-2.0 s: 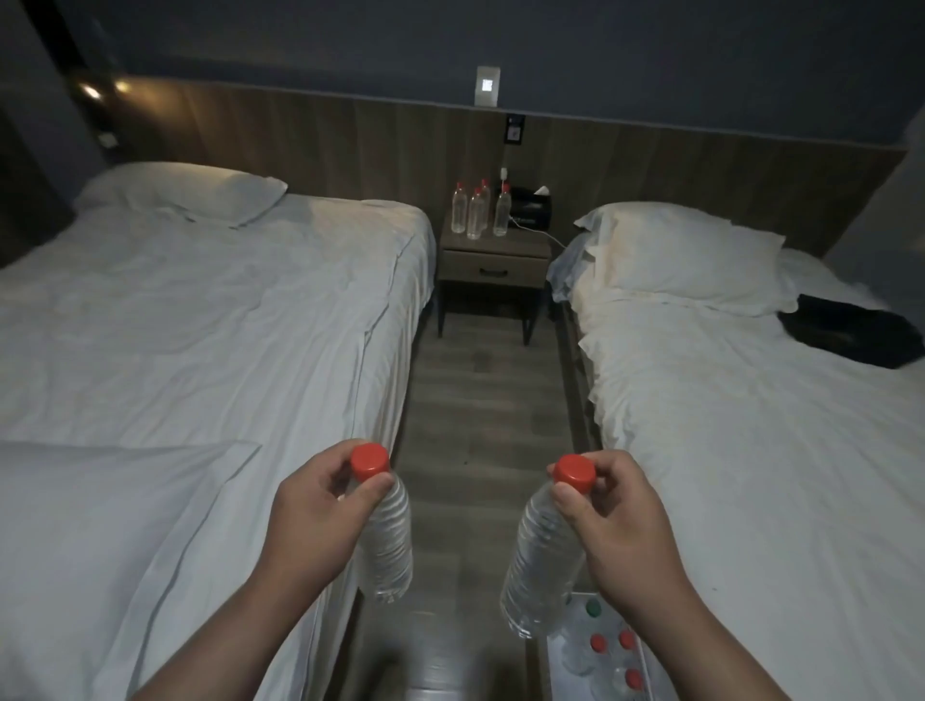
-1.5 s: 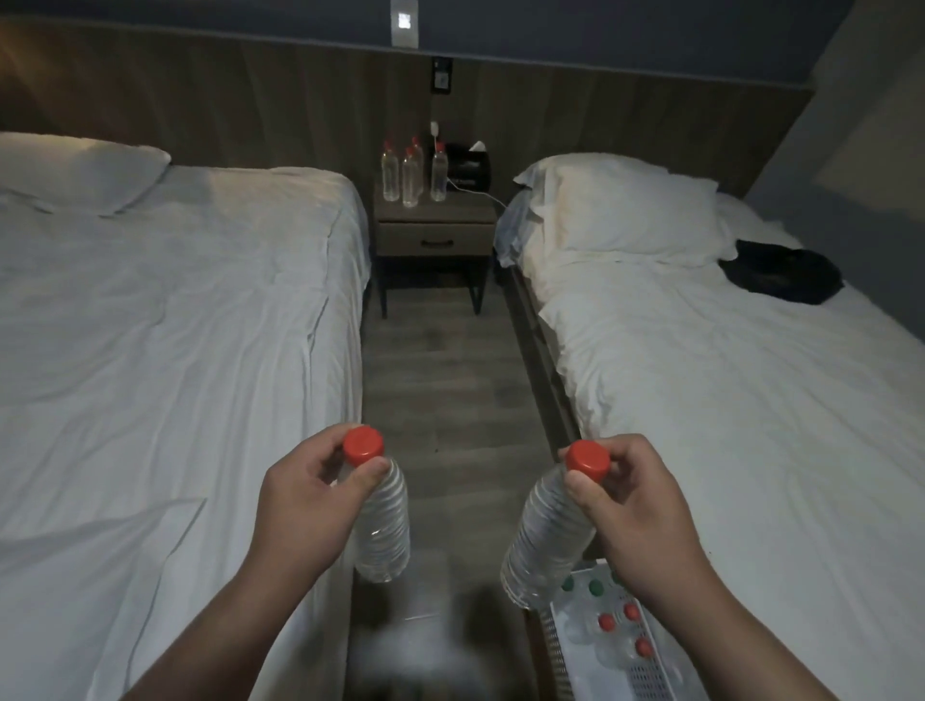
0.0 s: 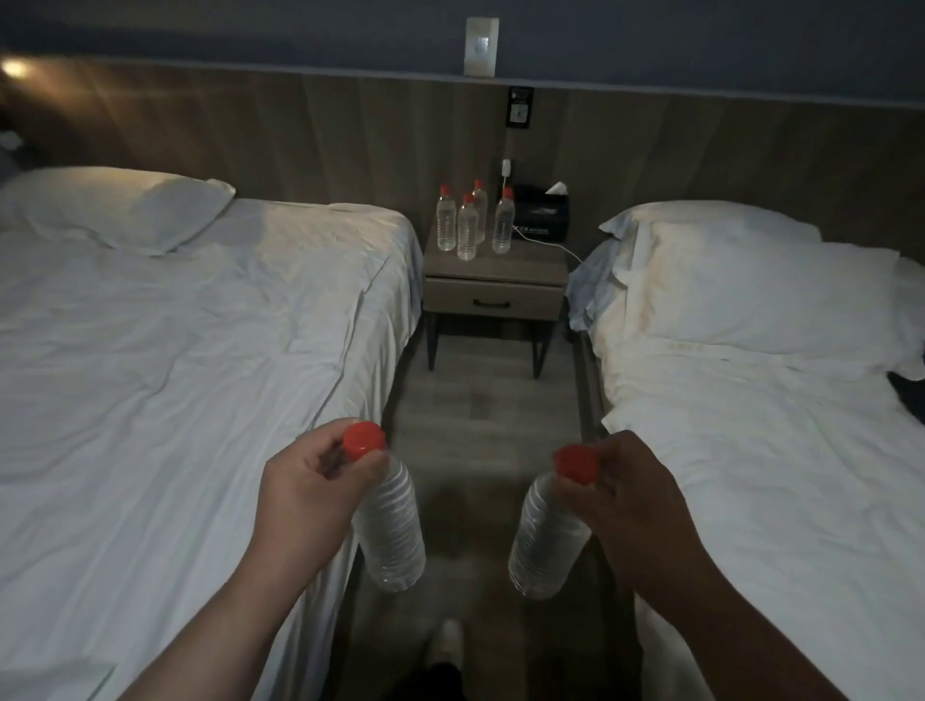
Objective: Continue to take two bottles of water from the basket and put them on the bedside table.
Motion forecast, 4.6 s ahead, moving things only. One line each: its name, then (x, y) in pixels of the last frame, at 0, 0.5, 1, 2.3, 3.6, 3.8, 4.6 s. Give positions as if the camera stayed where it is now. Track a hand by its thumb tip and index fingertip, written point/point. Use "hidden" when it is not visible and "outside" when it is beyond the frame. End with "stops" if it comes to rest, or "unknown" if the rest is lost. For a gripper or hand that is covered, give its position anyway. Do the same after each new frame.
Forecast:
clear water bottle with red cap: (384, 512) (480, 330) (563, 262) (503, 173) (500, 211) stops
clear water bottle with red cap: (551, 526) (595, 361) (664, 281) (570, 180) (533, 212) (528, 215) (525, 222)
left hand: (385, 455)/(391, 433) (486, 302)/(487, 280) (553, 243)/(561, 217) (504, 163)/(500, 162) (503, 211)/(497, 205) stops
right hand: (552, 483)/(573, 472) (599, 335)/(618, 320) (655, 265)/(669, 252) (569, 172)/(575, 164) (531, 208)/(530, 202) (528, 212)/(526, 206) (535, 222)/(525, 215)

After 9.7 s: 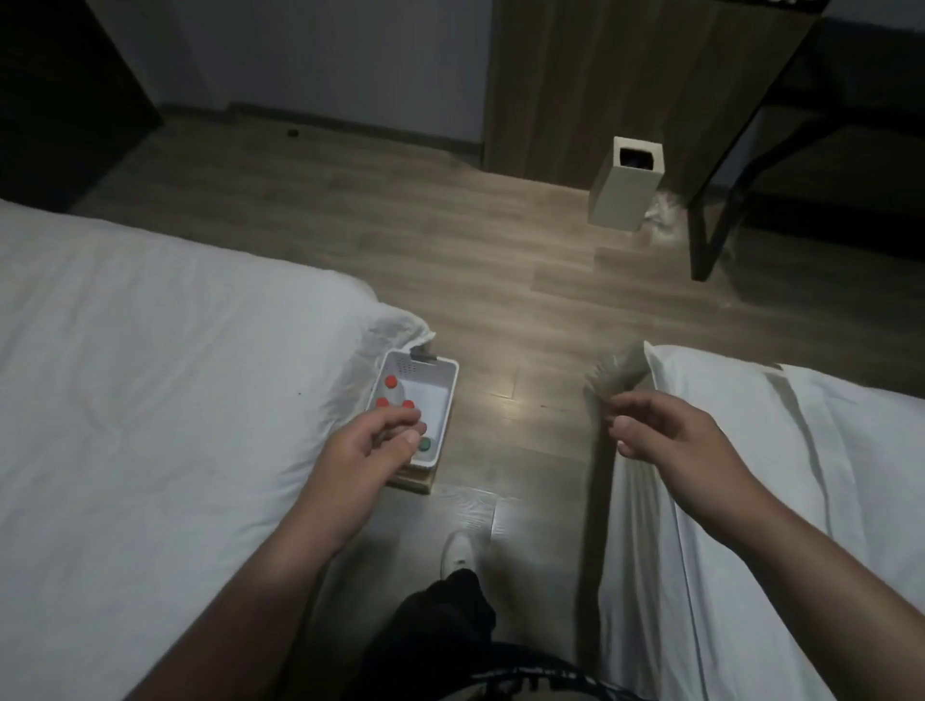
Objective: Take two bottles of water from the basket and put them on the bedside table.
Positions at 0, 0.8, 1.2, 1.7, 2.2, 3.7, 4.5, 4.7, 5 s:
clear water bottle with red cap: (409, 409) (409, 409) (409, 409) (409, 409) (409, 409) (409, 409) (417, 408) (421, 402) (433, 375)
clear water bottle with red cap: (393, 392) (393, 392) (393, 392) (393, 392) (393, 392) (393, 392) (400, 387) (403, 379) (413, 348)
left hand: (421, 437)/(424, 416) (498, 206)/(497, 195) (470, 186)/(470, 176) (377, 144)/(369, 153) (359, 150)/(344, 163) (435, 364)/(432, 378) (415, 394)/(414, 404) (419, 388)/(419, 397) (436, 360)/(433, 364)
right hand: (615, 421)/(606, 402) (611, 274)/(606, 263) (590, 175)/(580, 168) (451, 129)/(438, 124) (410, 134)/(399, 133) (416, 355)/(402, 369) (399, 382)/(394, 381) (407, 374)/(401, 369) (419, 340)/(409, 336)

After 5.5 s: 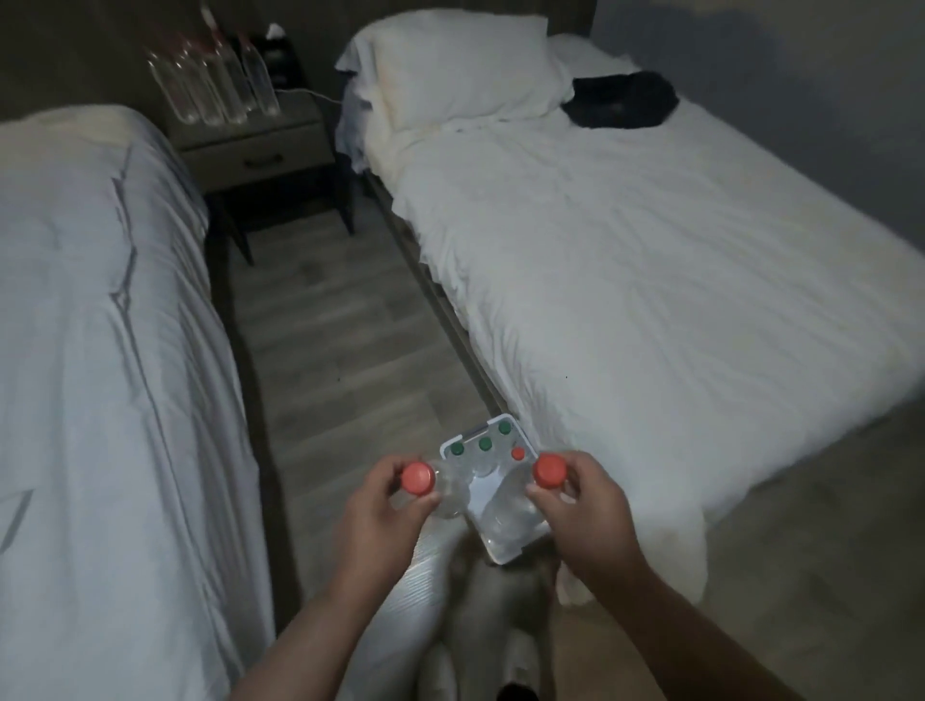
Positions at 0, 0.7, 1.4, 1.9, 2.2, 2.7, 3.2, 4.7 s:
clear water bottle with red cap: (439, 487) outside (73, 205) outside (3, 67) (141, 4) outside (138, 23)
clear water bottle with red cap: (520, 504) (263, 569) (233, 191) (116, 121) (107, 50) (225, 7) outside (179, 6)
left hand: (438, 500)/(431, 470) (64, 573)/outside (99, 229)/(65, 200) (3, 155)/outside (35, 93)/(13, 75) (151, 28)/(137, 11) outside (144, 33)/(133, 27)
right hand: (532, 494)/(537, 475) (346, 473)/(332, 445) (255, 202)/(247, 172) (149, 131)/(142, 116) (149, 68)/(143, 47) (240, 27)/(240, 14) outside (187, 20)/(194, 21)

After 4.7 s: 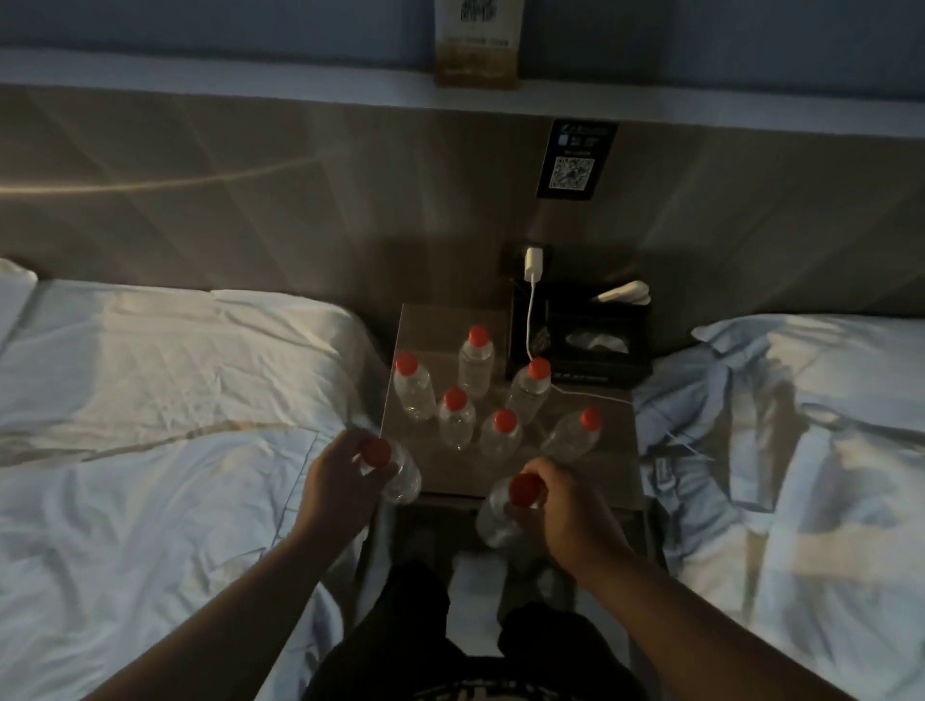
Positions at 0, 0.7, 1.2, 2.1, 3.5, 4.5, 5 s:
clear water bottle with red cap: (395, 471) (383, 421) (386, 417) (374, 467) hidden hidden hidden
clear water bottle with red cap: (507, 510) (442, 440) (445, 441) (442, 483) hidden hidden hidden
left hand: (399, 468)/(384, 447) (389, 428)/(379, 414) (392, 425)/(384, 408) (400, 442)/(399, 450) unknown
right hand: (506, 500)/(517, 490) (476, 421)/(463, 451) (467, 446)/(468, 440) (566, 545)/(562, 543) unknown

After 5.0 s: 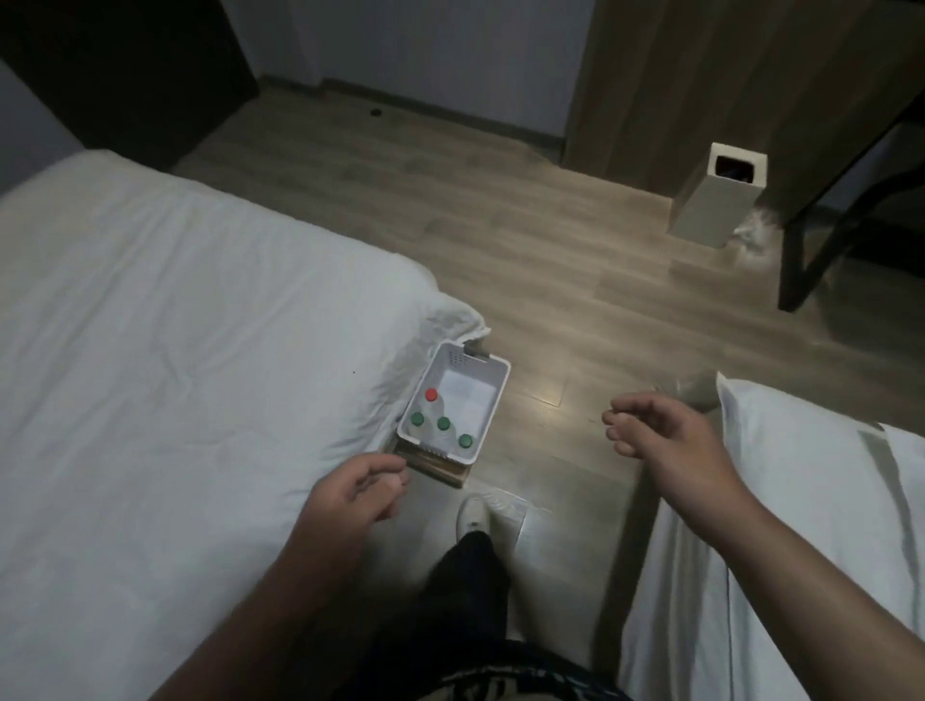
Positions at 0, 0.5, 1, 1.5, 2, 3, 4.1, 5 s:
clear water bottle with green cap: (464, 448) (464, 448) (464, 448) (464, 448) (464, 448) (471, 429) (731, 668) outside
clear water bottle with red cap: (434, 409) (434, 409) (434, 409) (434, 409) (434, 409) (462, 375) (583, 500) outside
left hand: (401, 483)/(409, 470) (507, 254)/(510, 256) (511, 213)/(508, 217) (496, 352)/(501, 377) (467, 431)/(462, 429) (478, 419)/(476, 424) outside unknown
right hand: (611, 418)/(609, 408) (624, 322)/(620, 320) (613, 246)/(607, 240) (523, 278)/(514, 277) (466, 370)/(452, 369) (464, 370)/(464, 367) (589, 493)/(585, 508) unknown

